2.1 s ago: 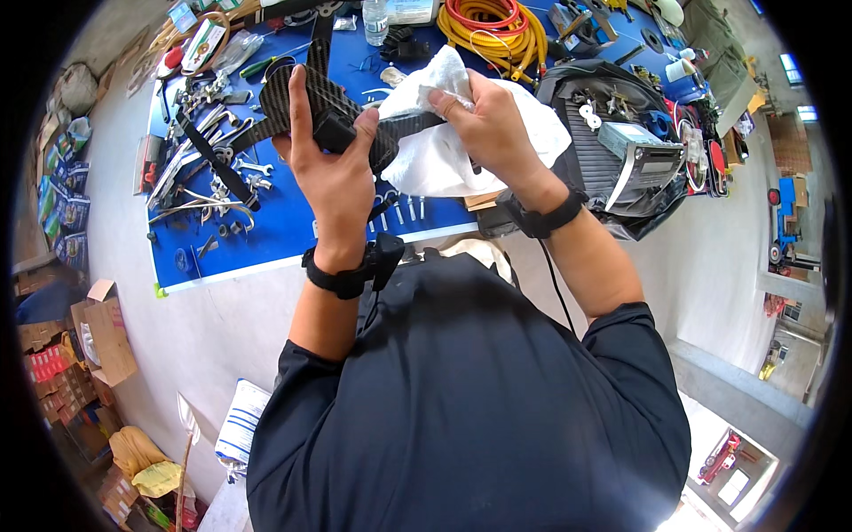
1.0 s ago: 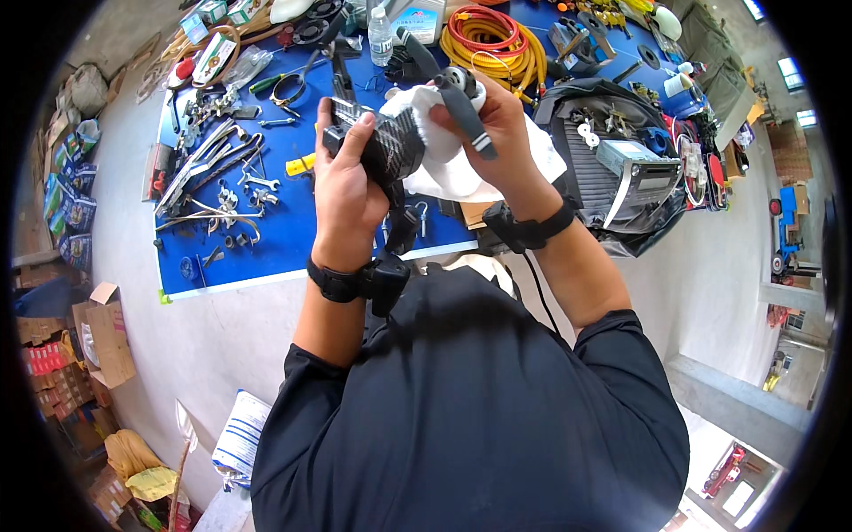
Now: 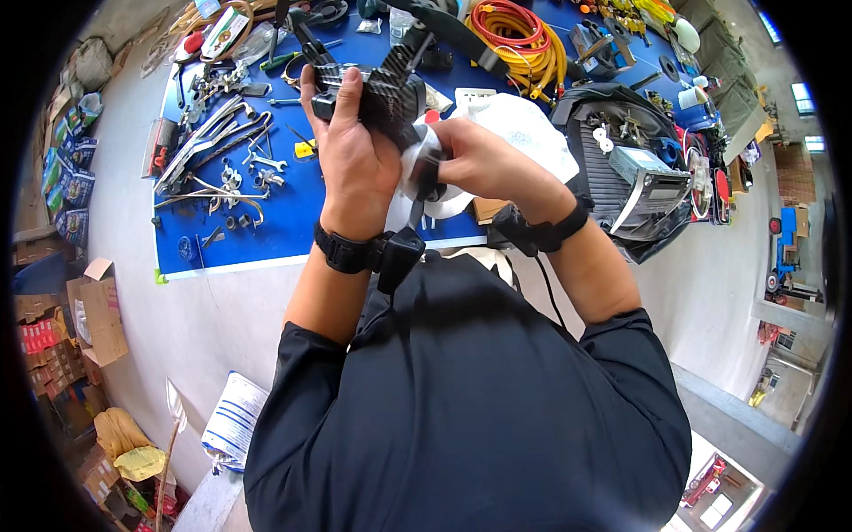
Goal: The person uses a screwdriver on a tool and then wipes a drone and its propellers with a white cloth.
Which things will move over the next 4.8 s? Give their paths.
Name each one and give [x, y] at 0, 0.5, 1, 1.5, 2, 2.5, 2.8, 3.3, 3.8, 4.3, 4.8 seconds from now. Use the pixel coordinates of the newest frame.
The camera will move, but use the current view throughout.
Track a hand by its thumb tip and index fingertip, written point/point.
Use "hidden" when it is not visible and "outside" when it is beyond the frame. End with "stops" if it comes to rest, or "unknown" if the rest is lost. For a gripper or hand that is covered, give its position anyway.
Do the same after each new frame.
black carbon-fiber drone: [373, 96] [333, 89] [341, 93] [315, 94] [280, 116] [320, 182] [329, 208] [411, 307] [375, 338] [248, 304] [229, 277]
white cloth: [499, 144] [488, 130] [477, 140] [476, 145] [547, 104] [551, 140] stops
left hand: [347, 76]/[318, 65] [304, 82]/[290, 73] [310, 77]/[282, 84] [273, 90]/[279, 84] [255, 114]/[237, 104] [341, 178]/[276, 172] [367, 208]/[277, 187] [451, 331]/[351, 263] [410, 347]/[306, 294] [292, 323]/[204, 256] [248, 308]/[190, 235]
right hand: [420, 168]/[411, 165] [458, 134]/[459, 105] [444, 109]/[447, 102] [421, 136]/[412, 119] [642, 66]/[629, 72] [450, 187]/[460, 152] [452, 211]/[450, 183] [468, 325]/[462, 296] [452, 345]/[421, 353] [330, 332]/[278, 313] [285, 307]/[252, 286]

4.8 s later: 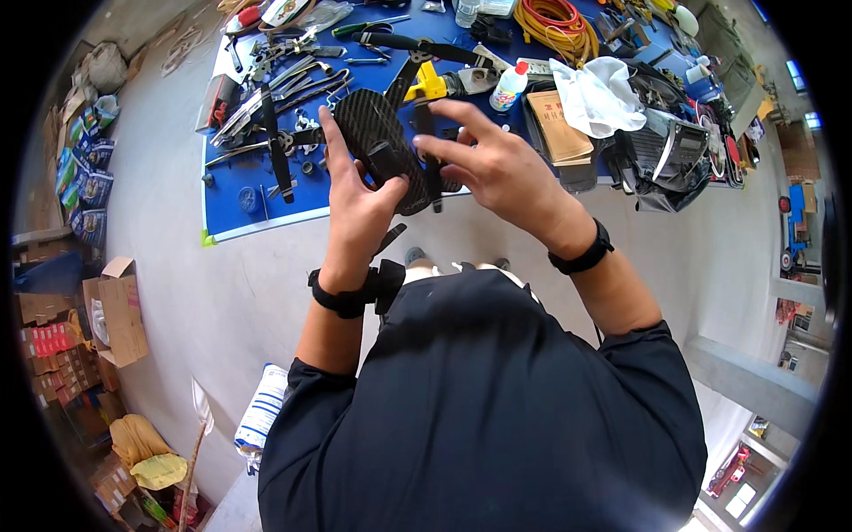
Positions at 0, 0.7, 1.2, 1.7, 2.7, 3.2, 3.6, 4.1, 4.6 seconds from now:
black carbon-fiber drone: [381, 149] [458, 156] [473, 153] [477, 155] [472, 155] [464, 154] [479, 155] [517, 167] [509, 159]
left hand: [407, 176]/[330, 112] [475, 196]/[405, 97] [485, 202]/[426, 90] [499, 198]/[430, 90] [501, 197]/[425, 97] [493, 184]/[417, 104] [504, 187]/[431, 106] [538, 205]/[473, 109] [538, 192]/[455, 109]
right hand: [451, 174]/[429, 141] [547, 99]/[547, 77] [555, 160]/[554, 153] [556, 157]/[549, 136] [563, 154]/[555, 135] [561, 165]/[558, 146] [569, 172]/[568, 154] [583, 152]/[580, 128] [597, 163]/[598, 129]

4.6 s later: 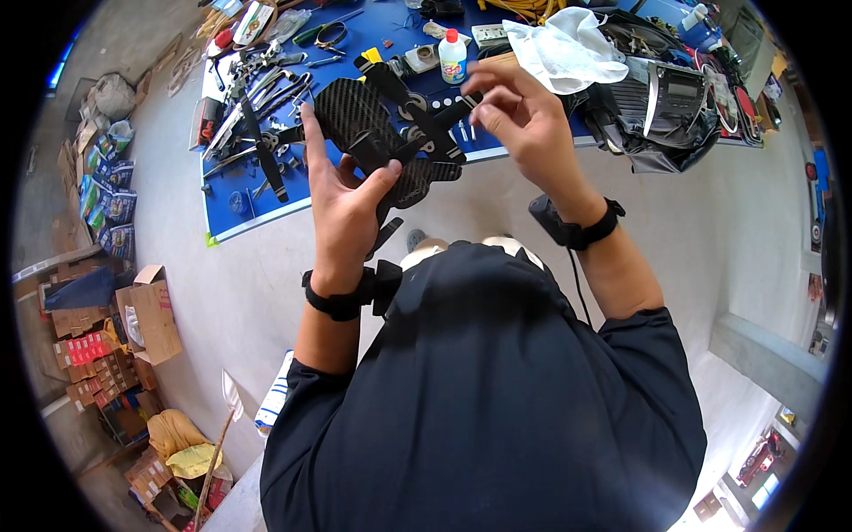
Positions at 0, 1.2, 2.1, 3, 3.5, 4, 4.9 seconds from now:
black carbon-fiber drone: [365, 137] [307, 186] [336, 187] [341, 213] [365, 216] [416, 236] [376, 257]
left hand: [394, 162]/[312, 106] [326, 204]/[275, 156] [346, 209]/[308, 156] [356, 232]/[309, 181] [386, 234]/[328, 183] [440, 256]/[371, 205] [402, 267]/[325, 243]
right hand: [476, 115]/[470, 77] [566, 327]/[567, 326] [556, 107]/[553, 104] [572, 171]/[570, 170] [586, 378]/[585, 378] [695, 234]/[691, 206] [610, 181]/[600, 162]

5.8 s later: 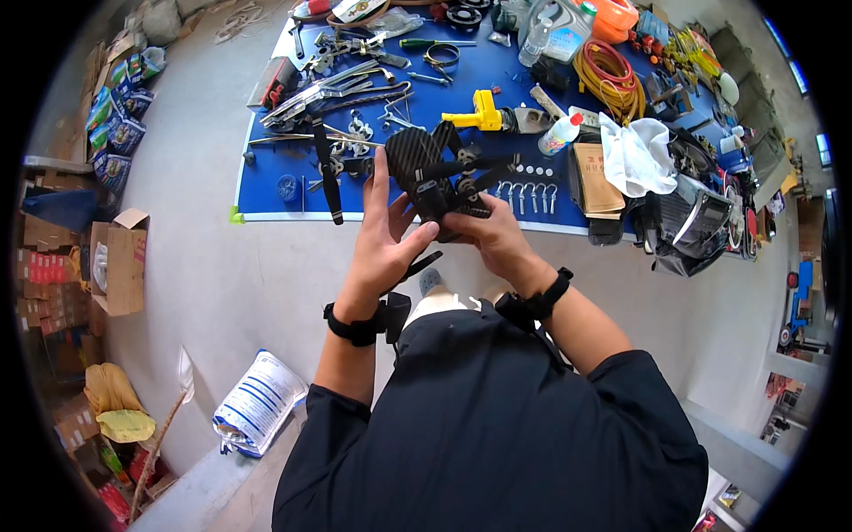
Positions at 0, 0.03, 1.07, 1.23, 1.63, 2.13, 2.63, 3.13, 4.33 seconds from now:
black carbon-fiber drone: [429, 182] [427, 180] [434, 165] [439, 158] [423, 164] [421, 165] [461, 142] [462, 139] [420, 178]
left hand: [436, 228]/[385, 153] [434, 229]/[387, 154] [372, 201]/[359, 172] [370, 188]/[366, 163] [384, 216]/[365, 143] [367, 204]/[392, 168] [391, 262]/[394, 228] [384, 229]/[393, 210] [338, 211]/[339, 192]
right hand: [447, 215]/[444, 204] [446, 213]/[444, 202] [453, 204]/[446, 200] [450, 204]/[447, 201] [444, 205]/[443, 204] [441, 206]/[442, 201] [474, 174]/[468, 174] [463, 182]/[462, 179] [447, 213]/[445, 208]

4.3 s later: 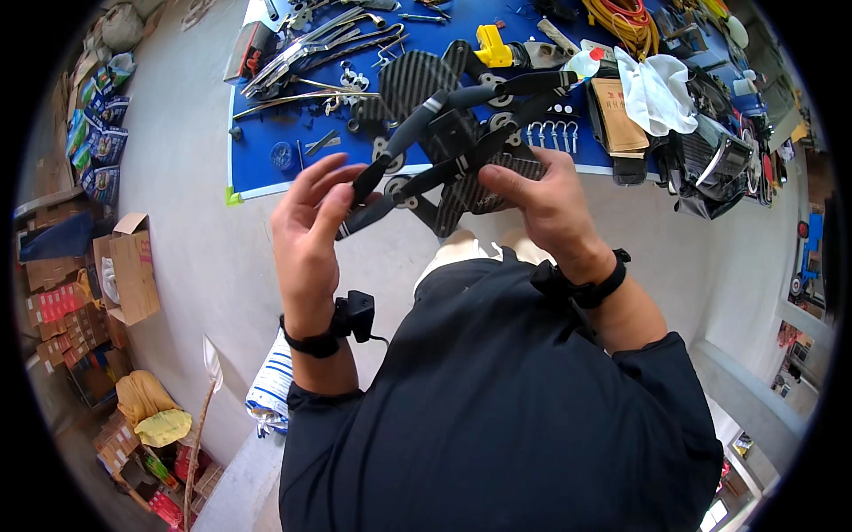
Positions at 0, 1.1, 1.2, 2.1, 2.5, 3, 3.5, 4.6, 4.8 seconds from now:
black carbon-fiber drone: [442, 130] [462, 119] [461, 117] [466, 117] [465, 117] [465, 113] [461, 122] stops
left hand: [347, 184]/[344, 159] [367, 182]/[362, 167] [365, 181]/[358, 167] [387, 192]/[385, 176] [389, 195]/[391, 179] [366, 193]/[356, 166] [387, 192]/[413, 167] [405, 172]/[399, 159] [402, 173]/[399, 161]
right hand: [482, 171]/[476, 162] [492, 161]/[487, 156] [489, 163]/[486, 157] [496, 151]/[491, 147] [494, 153]/[489, 148] [498, 148]/[490, 145] [498, 152]/[495, 154] [492, 156]/[490, 155] [489, 157]/[485, 154]

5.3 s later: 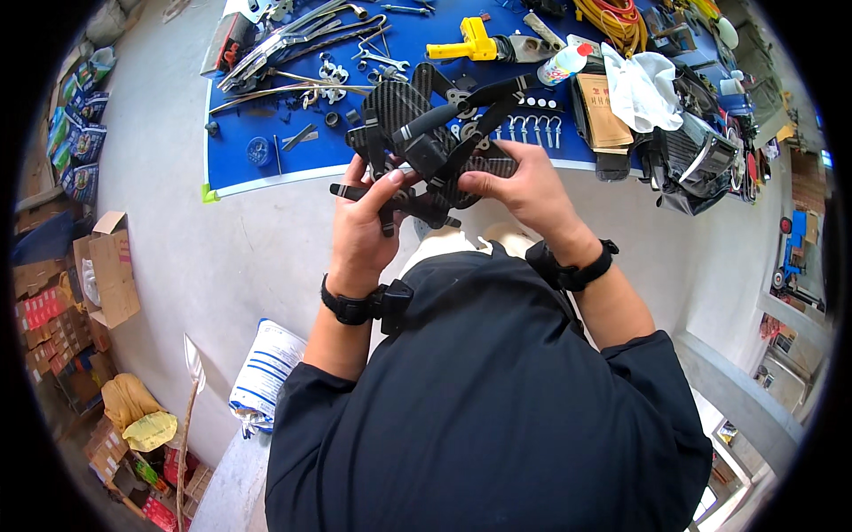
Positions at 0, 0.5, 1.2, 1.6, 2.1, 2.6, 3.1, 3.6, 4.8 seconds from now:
black carbon-fiber drone: [421, 144] [409, 151] [405, 139] [406, 148] [427, 158] [459, 155] [561, 184] [620, 217] [449, 137]
left hand: [395, 172]/[391, 138] [388, 182]/[376, 149] [393, 178]/[377, 143] [386, 183]/[375, 147] [398, 181]/[390, 143] [432, 176]/[418, 142] [541, 206]/[519, 168] [604, 226]/[590, 200] [419, 122]/[424, 121]
right hand: [459, 181]/[469, 149] [497, 136]/[502, 87] [442, 166]/[486, 79] [466, 155]/[480, 77] [474, 150]/[461, 107] [501, 181]/[512, 114] [588, 212]/[599, 154] [636, 227]/[644, 190] [483, 130]/[475, 127]

